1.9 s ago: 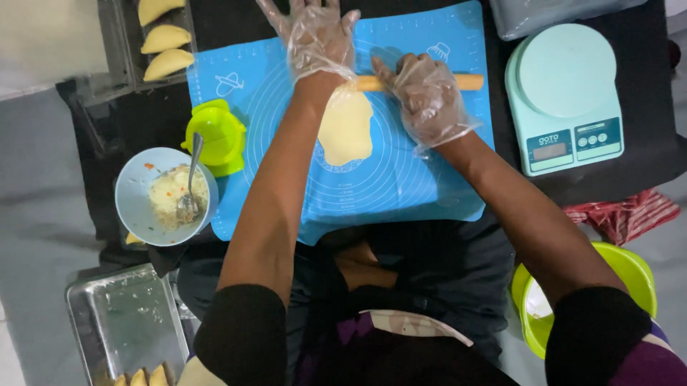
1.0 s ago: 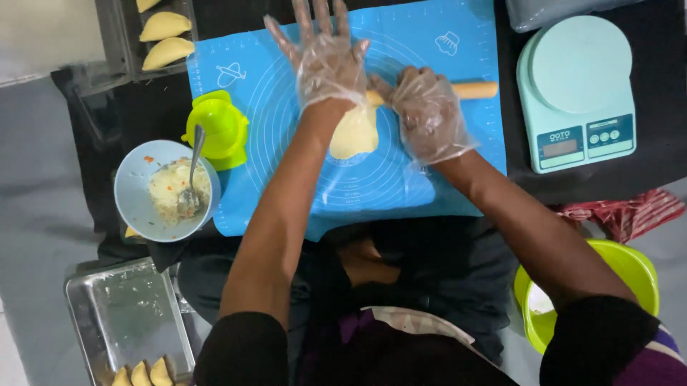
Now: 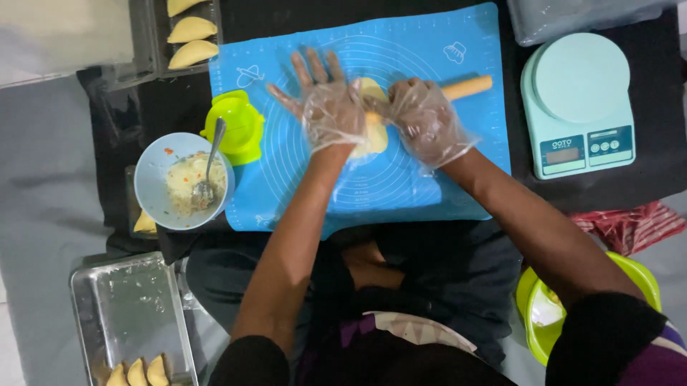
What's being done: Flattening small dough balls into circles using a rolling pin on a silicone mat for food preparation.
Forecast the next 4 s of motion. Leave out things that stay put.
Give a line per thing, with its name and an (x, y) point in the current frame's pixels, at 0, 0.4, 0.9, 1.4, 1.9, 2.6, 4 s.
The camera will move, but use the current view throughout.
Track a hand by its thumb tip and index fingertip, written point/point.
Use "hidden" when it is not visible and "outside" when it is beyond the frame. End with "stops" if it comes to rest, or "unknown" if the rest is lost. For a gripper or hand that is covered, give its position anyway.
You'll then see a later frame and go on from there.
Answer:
wooden rolling pin: (406, 101) (394, 59) (383, 59) (413, 127) (377, 167) (398, 181) (359, 183)
left hand: (357, 78)/(327, 48) (332, 13)/outside (304, 11)/outside (408, 85)/(401, 41) (371, 125)/(372, 83) (428, 103)/(398, 62) (358, 108)/(341, 71)
right hand: (388, 101)/(382, 102) (347, 66)/(359, 66) (360, 66)/(366, 61) (402, 122)/(399, 101) (400, 189)/(385, 167) (399, 203)/(396, 179) (356, 220)/(354, 195)

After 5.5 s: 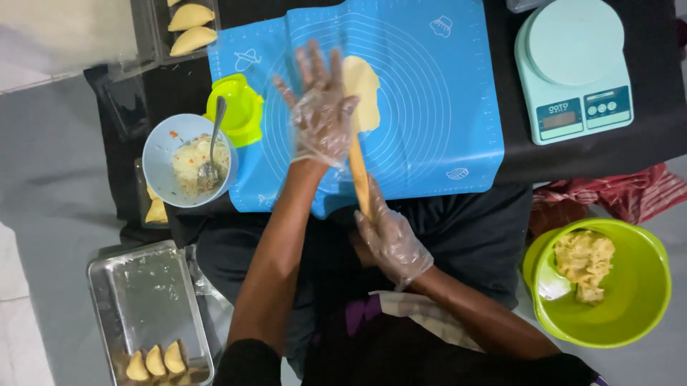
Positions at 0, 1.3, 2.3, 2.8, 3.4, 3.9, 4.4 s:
wooden rolling pin: (357, 164) (377, 168) (410, 131) (427, 110) (416, 69) (397, 93) (380, 120)
left hand: (360, 92)/(334, 48) (419, 102)/(413, 58) (362, 126)/(363, 118) (409, 79)/(392, 34) outside (376, 81)/(364, 36) (352, 134)/(342, 92)
right hand: (361, 219)/(373, 174) (382, 214)/(380, 223) (459, 144)/(463, 132) (460, 120)/(447, 97) (446, 72)/(442, 62) (415, 96)/(413, 86) (401, 131)/(412, 140)

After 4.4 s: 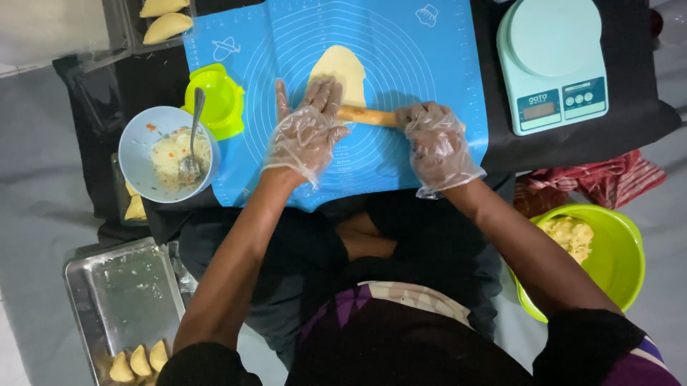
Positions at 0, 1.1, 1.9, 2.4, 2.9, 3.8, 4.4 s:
wooden rolling pin: (376, 117) (364, 108) (346, 156) (383, 144) (407, 148) (332, 111) (321, 89)
left hand: (348, 130)/(338, 87) (336, 110)/(332, 69) (323, 147)/(307, 114) (389, 85)/(378, 42) (425, 105)/(418, 62) (318, 151)/(303, 136) (314, 130)/(290, 109)
right hand: (396, 128)/(408, 137) (389, 120)/(393, 136) (366, 188)/(366, 169) (386, 187)/(400, 175) (414, 188)/(420, 181) (347, 87)/(337, 60) (300, 42)/outside

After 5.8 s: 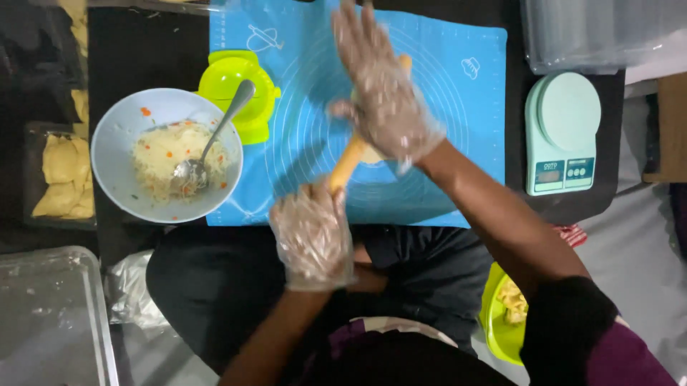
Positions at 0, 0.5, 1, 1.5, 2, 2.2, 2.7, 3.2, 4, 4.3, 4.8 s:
wooden rolling pin: (363, 137) (339, 170) (368, 178) (357, 180) (376, 175) (363, 164) (346, 170) (362, 151) (371, 167) (359, 161) (372, 158)
left hand: (338, 200)/(324, 183) (335, 230)/(316, 215) (344, 245)/(339, 238) (353, 248)/(350, 235) (364, 238)/(373, 247) (354, 242)/(360, 231) (339, 245)/(347, 250) (350, 226)/(361, 224) (359, 224)/(374, 234) (355, 225)/(348, 208) (354, 221)/(361, 218)
right hand: (324, 111)/(335, 19) (281, 145)/(273, 61) (312, 97)/(332, 19) (262, 110)/(260, 20) (340, 113)/(341, 47) (311, 119)/(316, 38) (289, 93)/(311, 16) (300, 81)/outside (340, 86)/(357, 21) (291, 108)/(304, 27) (327, 70)/outside

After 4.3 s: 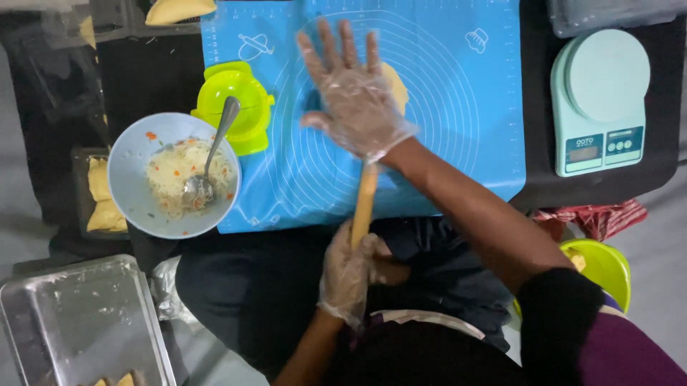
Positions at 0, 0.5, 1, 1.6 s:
wooden rolling pin: (370, 172) (381, 171) (332, 148) (349, 153)
left hand: (369, 238)/(367, 216) (367, 234)/(378, 229) (335, 219)/(328, 221) (321, 227)/(308, 222)
right hand: (297, 126)/(303, 40) (323, 87)/(344, 10) (258, 76)/outside (310, 108)/(323, 21)

